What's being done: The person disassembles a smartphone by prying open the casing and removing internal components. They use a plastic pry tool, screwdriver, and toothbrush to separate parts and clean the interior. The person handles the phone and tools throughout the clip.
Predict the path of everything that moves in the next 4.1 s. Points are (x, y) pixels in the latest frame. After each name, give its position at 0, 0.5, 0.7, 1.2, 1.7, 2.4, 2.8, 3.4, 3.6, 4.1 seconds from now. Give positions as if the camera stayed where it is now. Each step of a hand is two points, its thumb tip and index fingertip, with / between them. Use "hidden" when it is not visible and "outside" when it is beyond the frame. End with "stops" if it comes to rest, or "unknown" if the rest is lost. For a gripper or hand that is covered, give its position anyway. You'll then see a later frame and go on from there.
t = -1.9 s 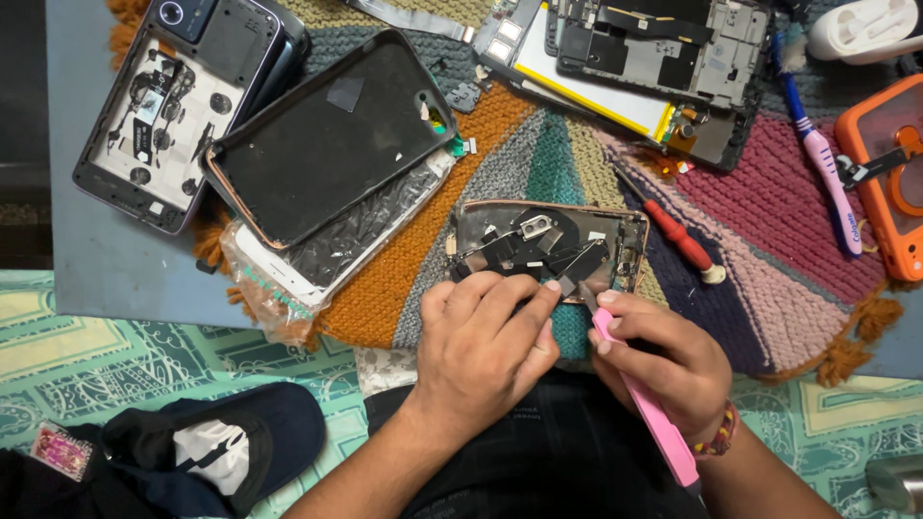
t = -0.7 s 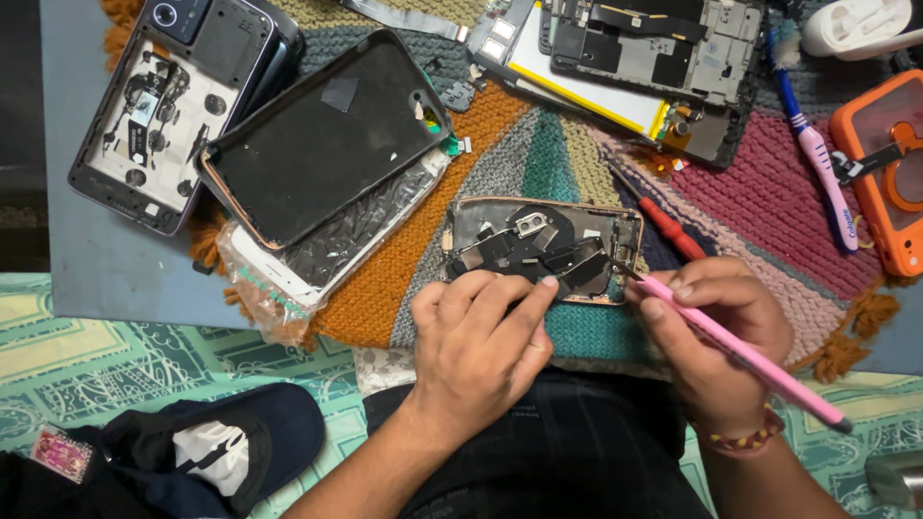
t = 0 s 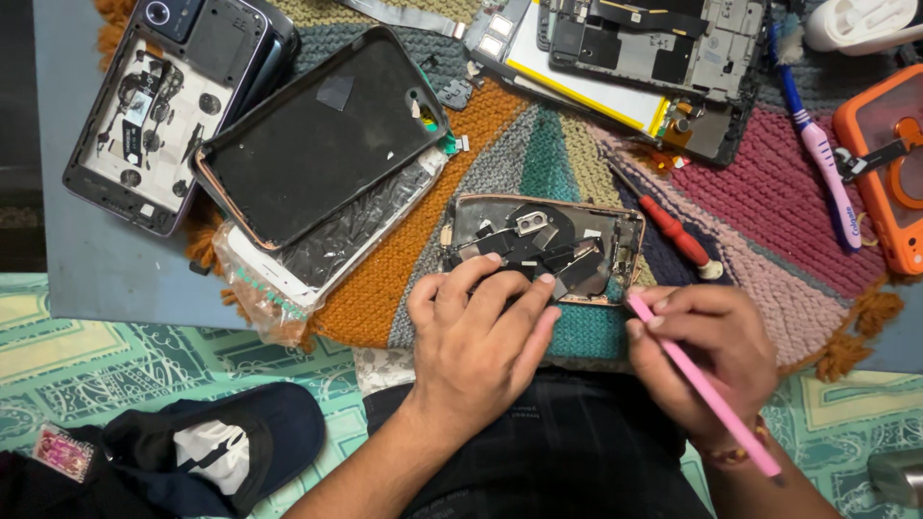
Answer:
pink utility knife: (704, 386) (660, 385) (659, 383) (656, 380) (723, 367) (763, 205) (783, 215) stops
blue and pink toothbrush: (815, 140) (815, 140) (815, 140) (815, 140) (815, 140) (815, 140) (815, 140) (828, 140) (822, 145) (647, 350)
right hand: (630, 327)/(654, 324) (599, 345)/(617, 333) (600, 341)/(617, 331) (599, 339)/(615, 329) (658, 322)/(675, 315) (744, 247)/(782, 230) (660, 269)/(682, 249) (819, 214)/(852, 197) (833, 200)/(863, 185) (662, 378)/(659, 340)

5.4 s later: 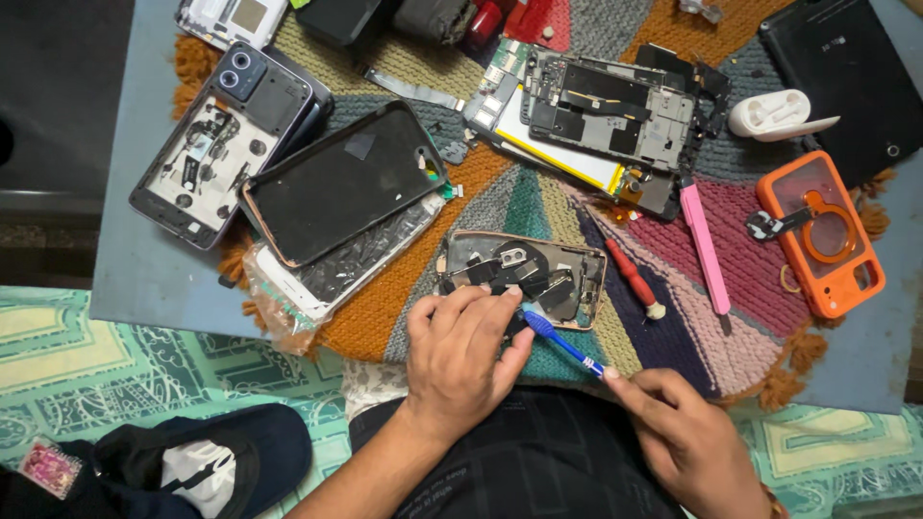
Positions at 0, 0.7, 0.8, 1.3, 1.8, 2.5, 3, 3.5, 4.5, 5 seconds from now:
blue and pink toothbrush: (611, 376) (604, 369) (606, 373) (618, 379) (630, 379) (684, 334) (665, 334) (616, 346) (613, 320) hidden
left hand: (529, 334)/(515, 291) (526, 332)/(512, 289) (526, 332)/(513, 289) (528, 330)/(512, 290) (528, 330)/(512, 291) (527, 330)/(516, 297) (530, 339)/(526, 323) (511, 331)/(495, 279) (548, 373)/(547, 345) (549, 410)/(549, 394)
right hand: (644, 419)/(614, 373) (628, 415)/(608, 371) (629, 415)/(609, 371) (649, 422)/(621, 373) (656, 418)/(625, 369) (700, 380)/(696, 329) (667, 360)/(670, 311) (633, 377)/(621, 326) (647, 347)/(639, 305) (736, 282)/(750, 245)

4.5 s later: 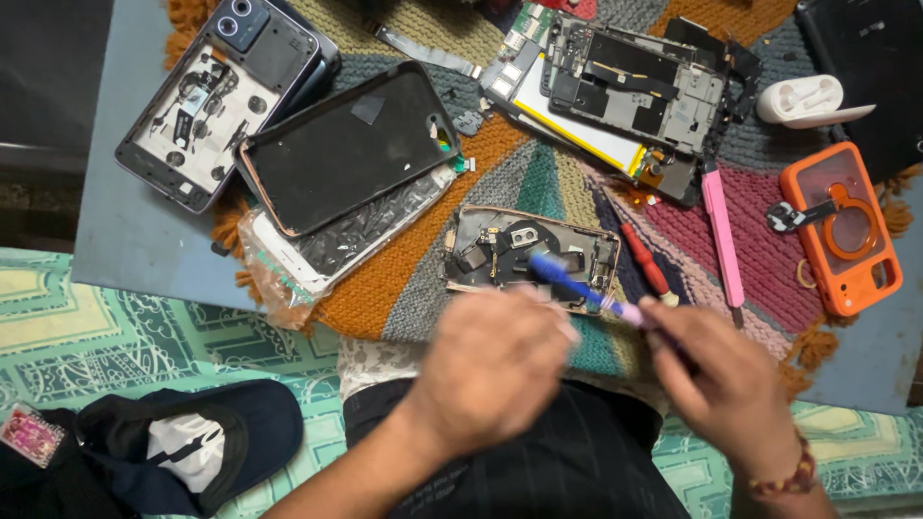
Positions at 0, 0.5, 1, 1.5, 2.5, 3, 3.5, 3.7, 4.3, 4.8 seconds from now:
blue and pink toothbrush: (629, 311) hidden hidden hidden (618, 348) (609, 346) (592, 289) (589, 284) (597, 296) (637, 328)
opened rose-gold phone housing with internal parts: (534, 259) (534, 259) (534, 259) (534, 259) (559, 258) (546, 258) (549, 257) (549, 258) (546, 255) (536, 256)
left hand: (562, 364)/(565, 335) (562, 401)/(561, 385) (356, 312)/(351, 298) (421, 330)/(412, 305) (527, 328)/(518, 247) (523, 311)/(494, 226) (518, 305)/(511, 261) (515, 304)/(511, 263) (497, 318)/(513, 275) (497, 320)/(514, 281)
right hand: (661, 340)/(656, 297) (755, 277)/(772, 240) (721, 286)/(729, 246) (644, 301)/(640, 259) (643, 389)/(626, 341) (632, 380)/(614, 330) (588, 320)/(597, 277) (582, 316)/(586, 280) (599, 307)/(600, 280) (648, 357)/(641, 312)

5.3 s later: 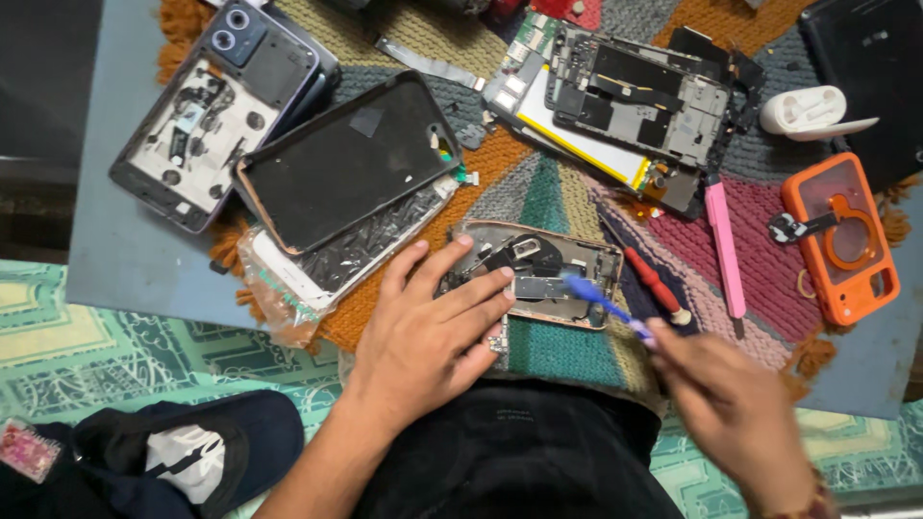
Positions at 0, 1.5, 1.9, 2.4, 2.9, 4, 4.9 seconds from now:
blue and pink toothbrush: (649, 339) (633, 354) (621, 348) (624, 350) (616, 342) (642, 352) (654, 348)
left hand: (489, 340)/(506, 300) (507, 337)/(512, 298) (518, 342)/(512, 299) (510, 330)/(510, 297) (510, 327)/(508, 295) (512, 320)/(499, 295) (513, 318)/(501, 291)
right hand: (663, 372)/(652, 323) (645, 375)/(629, 331) (621, 378)/(614, 329) (632, 376)/(619, 327) (640, 370)/(620, 327) (653, 377)/(633, 334) (662, 371)/(643, 325)

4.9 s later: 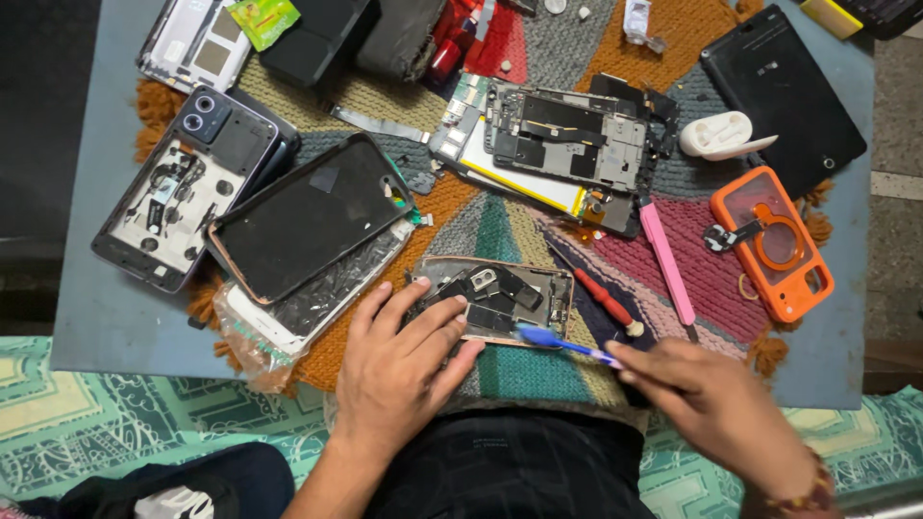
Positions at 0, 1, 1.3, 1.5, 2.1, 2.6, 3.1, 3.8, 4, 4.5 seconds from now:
blue and pink toothbrush: (616, 362) (611, 363) (605, 362) (611, 360) (628, 365) (599, 357) (615, 362) (612, 362) (589, 360) (615, 364)
right hand: (625, 383)/(603, 342) (621, 385)/(595, 341) (621, 382)/(600, 340) (618, 382)/(598, 344) (624, 381)/(603, 340) (624, 381)/(598, 342) (620, 381)/(595, 342) (612, 380)/(591, 342) (610, 380)/(580, 340) (620, 383)/(596, 341)

